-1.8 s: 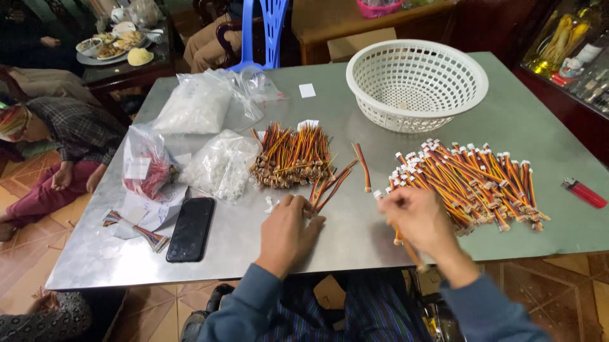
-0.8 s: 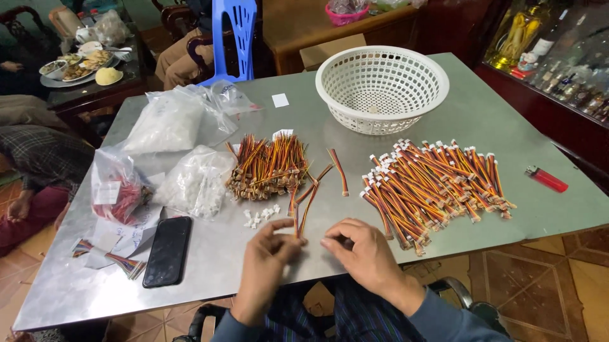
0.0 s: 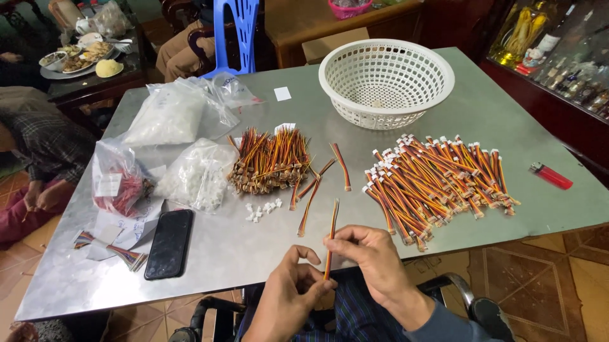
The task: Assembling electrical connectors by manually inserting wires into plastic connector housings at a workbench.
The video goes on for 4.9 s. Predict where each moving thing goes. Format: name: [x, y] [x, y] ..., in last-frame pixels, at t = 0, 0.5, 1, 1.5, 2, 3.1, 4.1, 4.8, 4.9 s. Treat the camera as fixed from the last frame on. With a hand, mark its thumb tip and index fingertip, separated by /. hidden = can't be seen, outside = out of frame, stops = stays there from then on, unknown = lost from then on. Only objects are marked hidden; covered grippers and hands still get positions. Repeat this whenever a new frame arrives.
red-yellow-black wire set: [331, 242] [330, 277] [326, 292] [336, 299] [348, 276] [332, 250] [328, 257] stops
left hand: [334, 281]/[318, 265] [321, 280]/[317, 271] [321, 254]/[322, 254] [325, 254]/[321, 262] [314, 249]/[307, 244] [308, 247]/[311, 249] [315, 252]/[321, 249] stops
right hand: [326, 242]/[328, 245] [327, 248]/[328, 250] [320, 263]/[319, 266] [319, 264]/[329, 276] [324, 255]/[321, 257] [330, 249]/[332, 260] [329, 255]/[333, 268] [326, 255]/[327, 264] [326, 253]/[327, 263]

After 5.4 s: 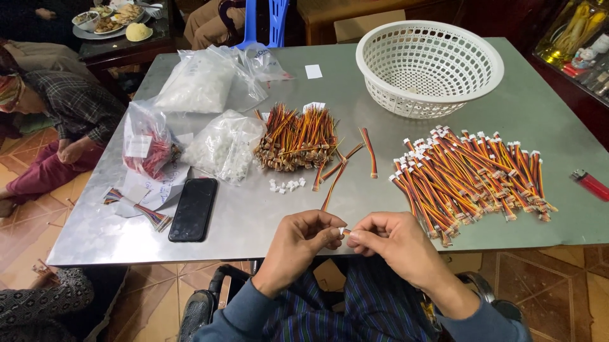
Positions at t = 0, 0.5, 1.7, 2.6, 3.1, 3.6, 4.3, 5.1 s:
red-yellow-black wire set: [349, 233] [355, 233] [345, 229] [368, 223] [403, 186] [397, 196] stops
red-yellow-black wire set: [331, 189] [331, 189] [331, 189] [341, 192] [330, 191] [371, 205] [354, 218] [355, 280]
small white connector housing: [342, 231] [342, 228] [338, 225] [358, 216] [389, 175] [381, 180] stops
left hand: [338, 229]/[345, 227] [339, 224]/[344, 229] [336, 219]/[331, 236] [317, 209]/[315, 210] [320, 218]/[313, 206] [351, 238]/[341, 241] [347, 253]/[343, 262] [343, 238]/[340, 242]
right hand: [350, 235]/[349, 242] [349, 232]/[346, 242] [345, 230]/[341, 237] [363, 225]/[361, 233] [392, 185]/[396, 171] [357, 211]/[361, 227] [349, 225]/[349, 227] [338, 247]/[347, 258]

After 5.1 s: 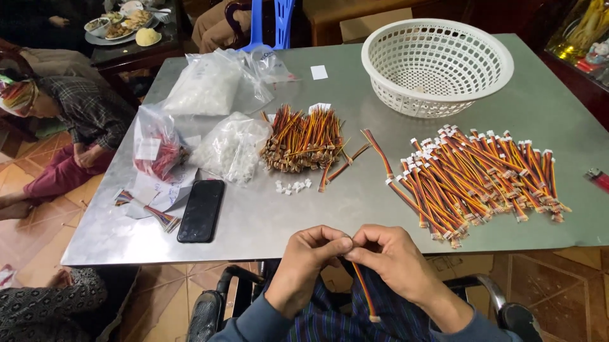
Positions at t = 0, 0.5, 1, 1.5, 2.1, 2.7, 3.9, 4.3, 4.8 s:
red-yellow-black wire set: [363, 283] [368, 260] [386, 247] [360, 230] [358, 238] [358, 239] [361, 233] [359, 234] [363, 239]
left hand: [350, 240]/[347, 244] [347, 225]/[342, 233] [291, 194]/[287, 192] [332, 222]/[333, 222] [345, 230]/[353, 229] [347, 238]/[353, 233] [351, 231]/[359, 229] [349, 230]/[357, 228] [349, 227]/[354, 235]
right hand: [345, 249]/[354, 260] [349, 235]/[349, 244] [363, 228]/[366, 237] [359, 232]/[360, 241] [361, 240]/[363, 249] [364, 242]/[366, 253] [366, 236]/[365, 246] [361, 236]/[360, 243] [356, 239]/[353, 244]

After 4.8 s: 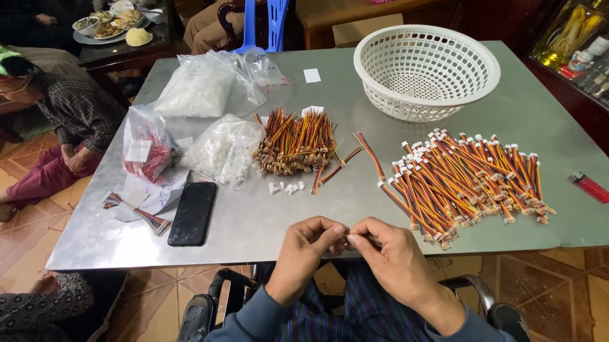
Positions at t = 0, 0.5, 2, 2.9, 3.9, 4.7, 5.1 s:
red-yellow-black wire set: [356, 239] [349, 237] [349, 237] [365, 229] hidden hidden hidden
red-yellow-black wire set: [373, 155] [373, 155] [373, 155] [373, 155] [379, 142] [356, 180] [347, 190]
small white connector housing: [345, 233] [346, 230] [343, 233] [359, 222] hidden hidden hidden
left hand: [342, 228]/[347, 236] [341, 225]/[345, 238] [338, 226]/[344, 235] [355, 221]/[358, 223] [351, 220]/[349, 211] [365, 225]/[358, 209] [349, 228]/[347, 233]
right hand: [349, 239]/[346, 245] [348, 239]/[346, 245] [348, 240]/[347, 247] [361, 230]/[363, 240] [372, 155]/[390, 157] [355, 187]/[364, 178] [346, 217]/[352, 208]

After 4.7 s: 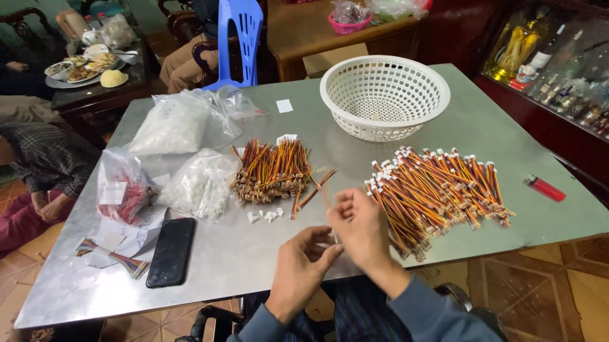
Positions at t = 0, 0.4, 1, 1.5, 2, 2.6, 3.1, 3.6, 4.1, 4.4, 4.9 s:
red-yellow-black wire set: [327, 204] [319, 215] [329, 230] [336, 248] [329, 302] [351, 302] [360, 277] [332, 257] [328, 265] stops
left hand: [341, 247]/[334, 232] [326, 251]/[325, 256] [328, 268]/[332, 274] [326, 285]/[325, 296] [324, 273]/[318, 274] [320, 259]/[317, 272] [279, 231]/[263, 227] [289, 240]/[293, 236] [316, 256]/[324, 256] [318, 258]/[325, 258] [320, 260]/[327, 260]
right hand: [329, 211]/[336, 202] [323, 241]/[328, 232] [321, 267]/[323, 270] [330, 255]/[332, 257] [321, 275]/[332, 285] [322, 275]/[321, 277] [339, 256]/[338, 262] [336, 258]/[339, 270] [333, 265]/[334, 275] [332, 268]/[332, 274] [334, 267]/[337, 277]

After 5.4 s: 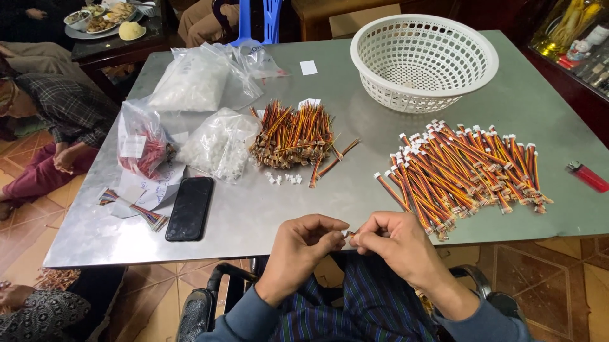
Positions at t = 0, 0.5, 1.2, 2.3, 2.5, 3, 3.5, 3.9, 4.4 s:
left hand: [342, 235]/[348, 227] [341, 230]/[345, 226] [342, 225]/[346, 222] [343, 227]/[348, 225] [343, 228]/[348, 226] [339, 229]/[346, 228] [341, 227]/[346, 236] [337, 221]/[338, 234] [338, 221]/[342, 230]
right hand: [355, 237]/[357, 246] [353, 233]/[352, 240] [350, 233]/[352, 241] [350, 234]/[354, 242] [351, 236]/[352, 238] [348, 233]/[346, 242] [344, 236]/[341, 242] [346, 228]/[345, 237] [345, 230]/[346, 238]

